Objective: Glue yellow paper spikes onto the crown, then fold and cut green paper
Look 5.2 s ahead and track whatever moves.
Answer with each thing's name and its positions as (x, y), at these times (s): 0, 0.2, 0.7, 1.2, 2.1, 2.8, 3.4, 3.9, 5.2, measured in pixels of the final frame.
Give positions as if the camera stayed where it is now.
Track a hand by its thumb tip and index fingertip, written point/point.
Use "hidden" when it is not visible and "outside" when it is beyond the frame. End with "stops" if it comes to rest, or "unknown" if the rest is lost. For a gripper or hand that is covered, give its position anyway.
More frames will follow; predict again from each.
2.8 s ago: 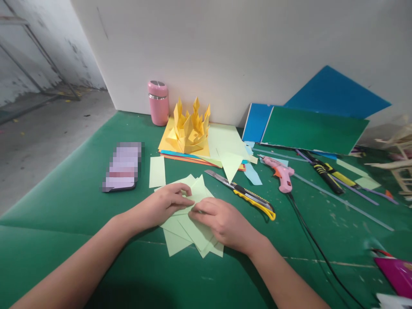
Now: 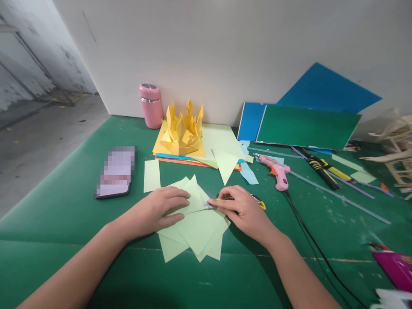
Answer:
yellow and black utility knife: (232, 203) (232, 203) (237, 207) (233, 204) (230, 207) (225, 213) (213, 216) (210, 216) (231, 201)
left hand: (184, 214)/(192, 209) (179, 204)/(191, 206) (179, 202)/(192, 204) (177, 201)/(192, 201) (178, 201)/(194, 202) (175, 202)/(193, 203) (178, 202)/(194, 208) (176, 202)/(193, 207) (186, 202)/(190, 204)
right hand: (221, 204)/(206, 201) (222, 204)/(205, 202) (223, 209)/(211, 208) (220, 205)/(205, 205) (216, 209)/(200, 209) (211, 213)/(198, 212) (199, 215)/(187, 215) (196, 217)/(185, 216) (208, 201)/(201, 186)

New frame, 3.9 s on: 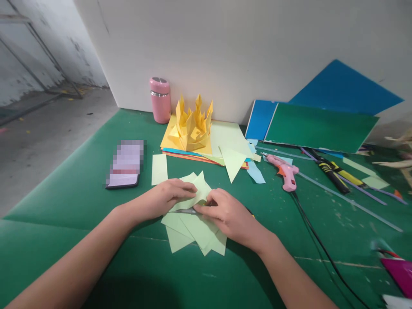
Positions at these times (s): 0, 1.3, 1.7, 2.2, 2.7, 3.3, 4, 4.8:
yellow and black utility knife: (216, 210) (238, 197) (239, 195) (239, 195) (235, 193) (239, 190) (244, 192) (244, 192)
light green folded paper sheet: (198, 191) (203, 189) (200, 188) (239, 155) (238, 160) stops
light green paper sheet: (202, 228) (202, 228) (202, 228) (202, 228) (202, 228) (199, 207) (197, 201) (204, 196)
left hand: (183, 195)/(200, 201) (194, 196)/(197, 198) (191, 184)/(187, 176) (163, 166)/(167, 164) (171, 172)/(177, 166) (190, 203)/(190, 170) (183, 181)/(191, 177) (186, 198)/(192, 172)
right hand: (203, 211)/(191, 209) (216, 196)/(209, 180) (219, 192)/(214, 193) (248, 176)/(241, 167) (233, 186)/(226, 176) (225, 193)/(214, 183) (221, 198)/(212, 183) (230, 187)/(238, 174)

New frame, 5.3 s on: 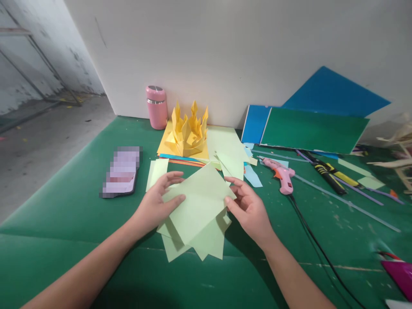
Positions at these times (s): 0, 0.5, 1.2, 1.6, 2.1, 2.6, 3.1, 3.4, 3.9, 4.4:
light green paper sheet: (198, 203) (195, 208) (191, 184) (196, 191) (212, 193) (214, 195) (217, 193) (220, 193) (227, 187) (237, 187)
left hand: (187, 195)/(182, 176) (179, 184)/(160, 174) (187, 192)/(177, 174) (186, 193)/(174, 178) (203, 209)/(200, 204) (200, 202)/(192, 199) (202, 208)/(197, 200) (201, 209)/(191, 204) (204, 214)/(196, 206) (204, 212)/(195, 204)
right hand: (223, 198)/(225, 179) (225, 200)/(229, 169) (216, 209)/(207, 194) (209, 212)/(205, 217) (206, 201)/(213, 206) (204, 207)/(204, 185) (208, 200)/(207, 188) (208, 199)/(210, 188) (215, 194)/(217, 192) (224, 190)/(228, 178)

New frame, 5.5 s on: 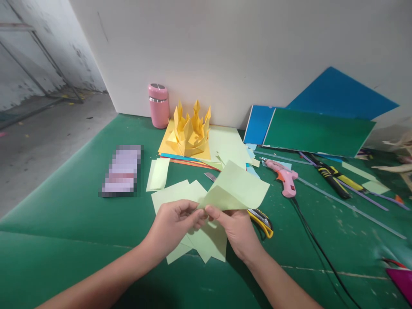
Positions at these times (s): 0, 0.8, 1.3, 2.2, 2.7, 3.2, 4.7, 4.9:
light green paper sheet: (236, 189) (244, 192) (247, 193) (217, 196) (216, 196) (218, 196) (194, 196) (195, 195)
left hand: (206, 211)/(204, 219) (208, 211)/(202, 216) (207, 210)/(203, 215) (203, 208)/(199, 211) (202, 208)/(197, 210) (200, 205)/(197, 206) (184, 196)/(186, 197) (184, 198)/(188, 200)
right hand: (206, 204)/(209, 204) (212, 200)/(212, 203) (215, 198)/(214, 203) (196, 218)/(194, 206) (200, 210)/(198, 203) (200, 210)/(200, 203) (207, 211)/(203, 206) (192, 226)/(182, 220)

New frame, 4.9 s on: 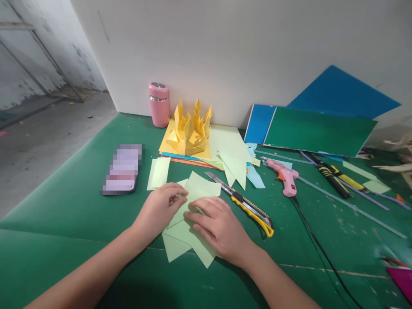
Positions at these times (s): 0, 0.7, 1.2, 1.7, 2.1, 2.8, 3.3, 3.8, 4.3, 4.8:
light green paper sheet: (196, 194) (196, 196) (197, 196) (195, 198) (196, 198) (208, 203) (196, 216) (195, 212) (194, 208) (197, 205)
left hand: (185, 197)/(189, 198) (180, 206)/(189, 200) (179, 205)/(188, 200) (178, 206)/(188, 199) (179, 206)/(188, 200) (180, 197)/(185, 197) (181, 201)/(185, 214) (182, 201)/(192, 207) (187, 198)/(195, 203) (193, 204)/(197, 194)
right hand: (193, 224)/(183, 219) (189, 232)/(179, 222) (179, 241)/(170, 229) (200, 219)/(193, 220) (223, 203)/(221, 217) (225, 200)/(229, 180) (228, 218)/(205, 223) (216, 223)/(211, 227) (212, 207)/(211, 214) (209, 202)/(214, 211)

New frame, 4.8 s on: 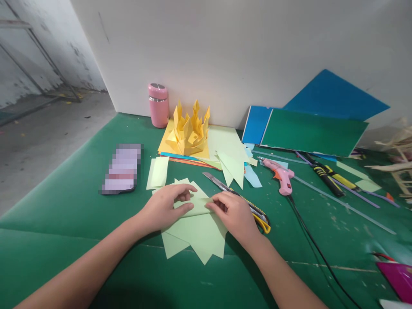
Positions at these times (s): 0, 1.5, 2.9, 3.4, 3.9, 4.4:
left hand: (192, 203)/(195, 193) (189, 201)/(199, 207) (186, 201)/(198, 210) (192, 203)/(199, 206) (188, 205)/(195, 209) (191, 209)/(192, 217)
right hand: (208, 201)/(212, 210) (223, 210)/(213, 215) (182, 232)/(177, 224) (222, 208)/(225, 223) (230, 196)/(222, 184) (232, 199)/(215, 193)

